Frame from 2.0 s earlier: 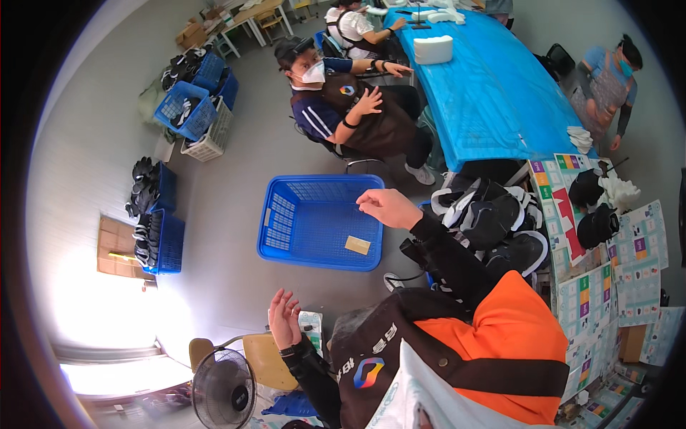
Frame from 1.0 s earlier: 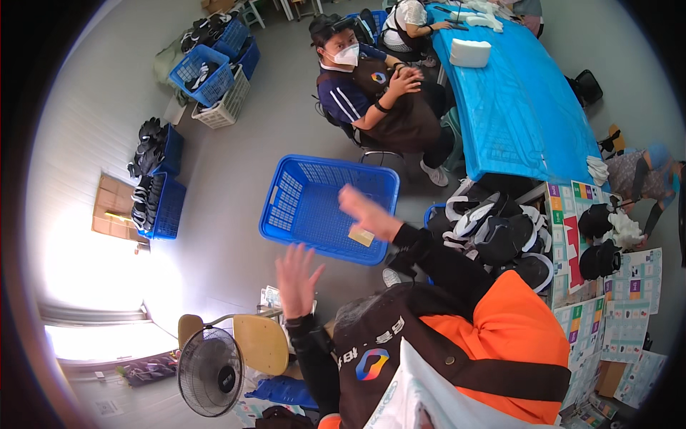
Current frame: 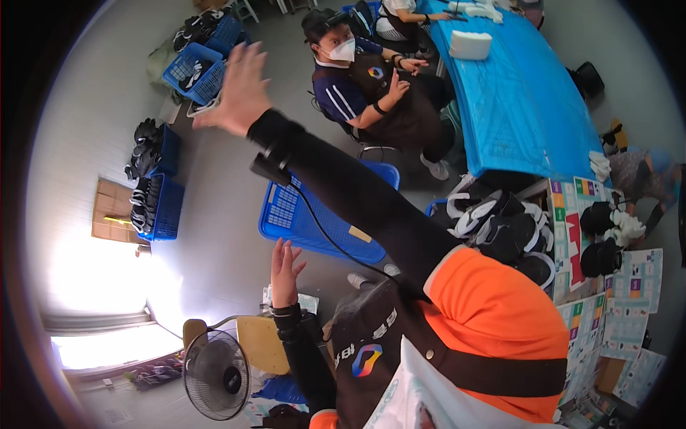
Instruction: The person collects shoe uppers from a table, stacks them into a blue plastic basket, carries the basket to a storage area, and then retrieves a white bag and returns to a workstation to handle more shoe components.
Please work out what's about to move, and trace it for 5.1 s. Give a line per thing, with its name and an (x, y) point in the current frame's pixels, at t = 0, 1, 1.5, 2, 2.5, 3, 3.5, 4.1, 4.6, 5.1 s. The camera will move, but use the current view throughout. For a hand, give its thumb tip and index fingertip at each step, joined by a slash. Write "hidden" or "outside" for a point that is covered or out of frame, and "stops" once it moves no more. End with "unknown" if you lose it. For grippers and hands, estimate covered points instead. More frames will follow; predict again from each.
left hand: (288, 253)/(284, 240) (287, 270)/(293, 262) (297, 260)/(302, 250) (265, 325)/(268, 318) (289, 342)/(295, 336) (329, 379)/(334, 376) (387, 381)/(391, 378) (398, 292)/(404, 288) (335, 228)/(337, 224) (277, 197)/(277, 190)
right hand: (194, 166)/(205, 107) (336, 199)/(333, 198) (377, 195)/(373, 198) (419, 123)/(424, 93) (415, 143)/(414, 113) (350, 208)/(326, 205) (269, 234)/(248, 241) (226, 242)/(228, 243) (237, 313)/(240, 313) (267, 348)/(266, 348)

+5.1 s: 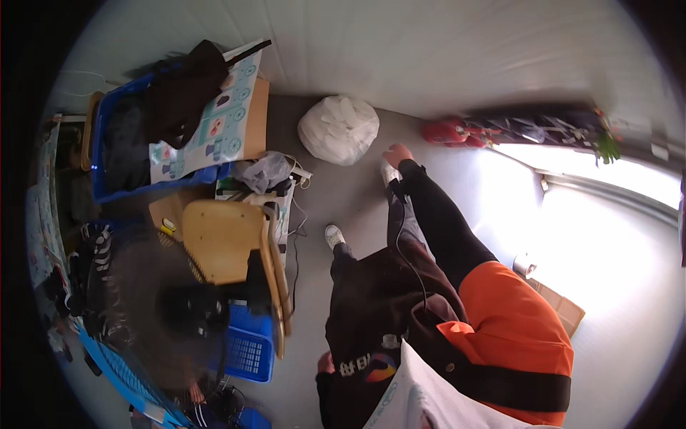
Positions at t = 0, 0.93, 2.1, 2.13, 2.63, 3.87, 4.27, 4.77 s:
white plastic bag: (339, 130) (339, 130) (342, 132) (342, 133) (341, 127) (392, 139) (381, 190) (380, 194)
left hand: (336, 348)/(338, 352) (418, 366)/(424, 364) (427, 366)/(430, 362) (427, 364)/(431, 360) (435, 355)/(439, 350) (359, 305)/(359, 300) (362, 270)/(362, 268) (367, 285)/(365, 285)
right hand: (389, 153)/(396, 148) (373, 160)/(375, 149) (363, 157)/(372, 144) (367, 161)/(373, 147) (374, 157)/(374, 154) (374, 177)/(375, 178) (368, 244)/(370, 244) (364, 245)/(365, 243)

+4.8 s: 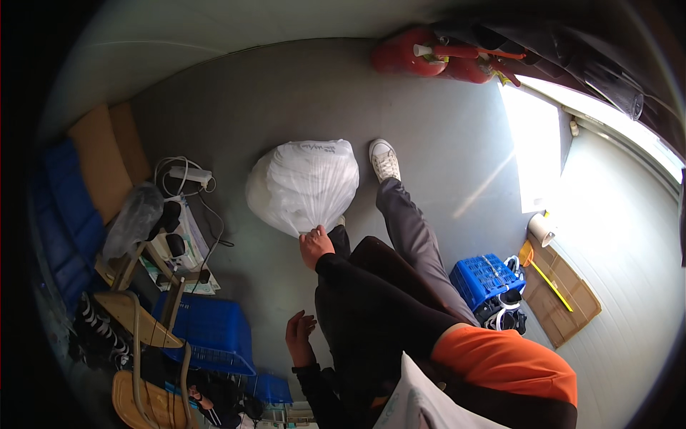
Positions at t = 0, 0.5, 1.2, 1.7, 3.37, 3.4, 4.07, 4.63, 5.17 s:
white plastic bag: (303, 187) (366, 163) (363, 162) (312, 361) (189, 406) (187, 406) (166, 398) (170, 391) (153, 402)
left hand: (301, 320)/(303, 312) outside (492, 296)/(495, 294) (324, 364)/(302, 373) (209, 405)/(212, 405) (207, 405)/(209, 406) (174, 404)/(175, 408) (249, 360)/(257, 357) (244, 357)/(245, 351)
right hand: (306, 246)/(309, 241) (398, 199)/(392, 186) (381, 151)/(382, 142) (320, 334)/(316, 328) (212, 410)/(211, 403) (208, 411)/(207, 404) (176, 402)/(175, 397) (170, 388)/(166, 388) (177, 402)/(176, 397)

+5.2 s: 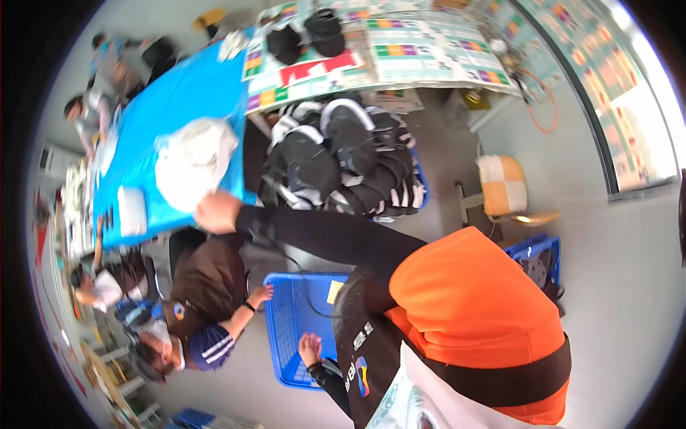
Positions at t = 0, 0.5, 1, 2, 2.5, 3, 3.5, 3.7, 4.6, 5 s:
stack of white fabric pieces: (132, 210) (132, 210) (132, 210) (132, 210) (132, 210) (132, 210) (132, 210) (132, 210) (252, 253) (277, 247)
left hand: (306, 339)/(307, 335) (303, 295)/(304, 293) (371, 218)/(371, 212) (422, 106)/(410, 102) (301, 69)/(292, 61) (375, 76)/(358, 67) (406, 180)/(391, 200) (401, 185)/(387, 207) (263, 261)/(271, 249) (334, 208)/(318, 211)
right hand: (206, 222)/(214, 221) (482, 208)/(481, 215) (490, 168)/(488, 170) (486, 107)/(484, 110) (511, 93)/(512, 97) (501, 82)/(501, 85) (466, 71)/(464, 74) (469, 76)/(467, 79) (470, 86)/(470, 88) (448, 102)/(438, 106)

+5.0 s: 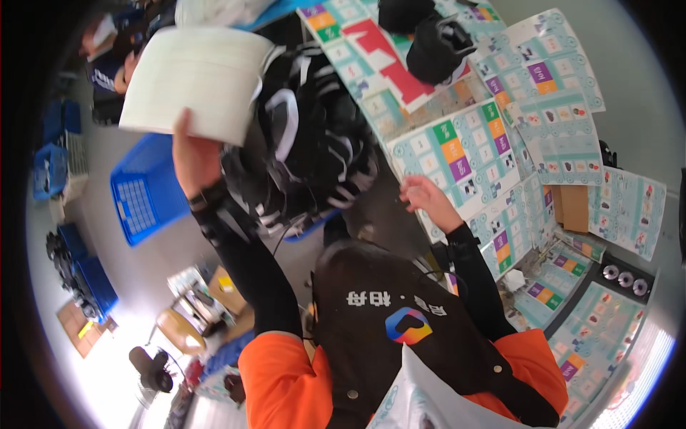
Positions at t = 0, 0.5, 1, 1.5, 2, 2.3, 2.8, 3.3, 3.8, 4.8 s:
stack of white fabric pieces: (196, 84) (392, 236) (428, 170) (419, 160) hidden hidden hidden hidden hidden hidden
left hand: (188, 115)/(198, 101) (380, 254)/(357, 239) (352, 286)/(351, 279) (340, 277)/(342, 272) (341, 276)/(344, 273) (347, 279)/(351, 274) (366, 253)/(369, 250) (361, 265)/(365, 263) (360, 267)/(364, 264) (353, 264)/(358, 262)
right hand: (411, 192)/(405, 182) (413, 258)/(404, 256) (431, 182)/(443, 175) (427, 161)/(437, 157) (429, 155)/(437, 152) (426, 154)/(433, 151) (425, 151)/(431, 148) (424, 148)/(429, 147) stops

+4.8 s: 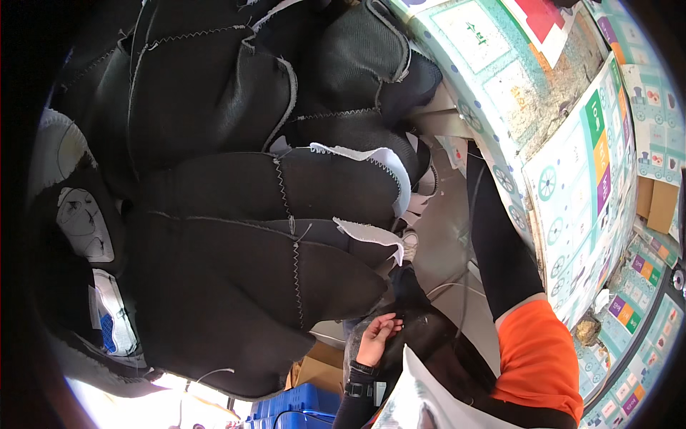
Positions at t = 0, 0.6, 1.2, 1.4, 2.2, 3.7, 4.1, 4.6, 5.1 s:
black shoe upper with grey trim: outside outside outside outside (603, 175) (507, 247) (498, 228) (468, 235) (470, 239)
right hand: (459, 123)/(460, 124) (454, 163)/(454, 166) (518, 292)/(514, 276) (573, 295)/(571, 286) (645, 299)/(640, 265) (553, 315)/(561, 299) (592, 428)/outside unknown

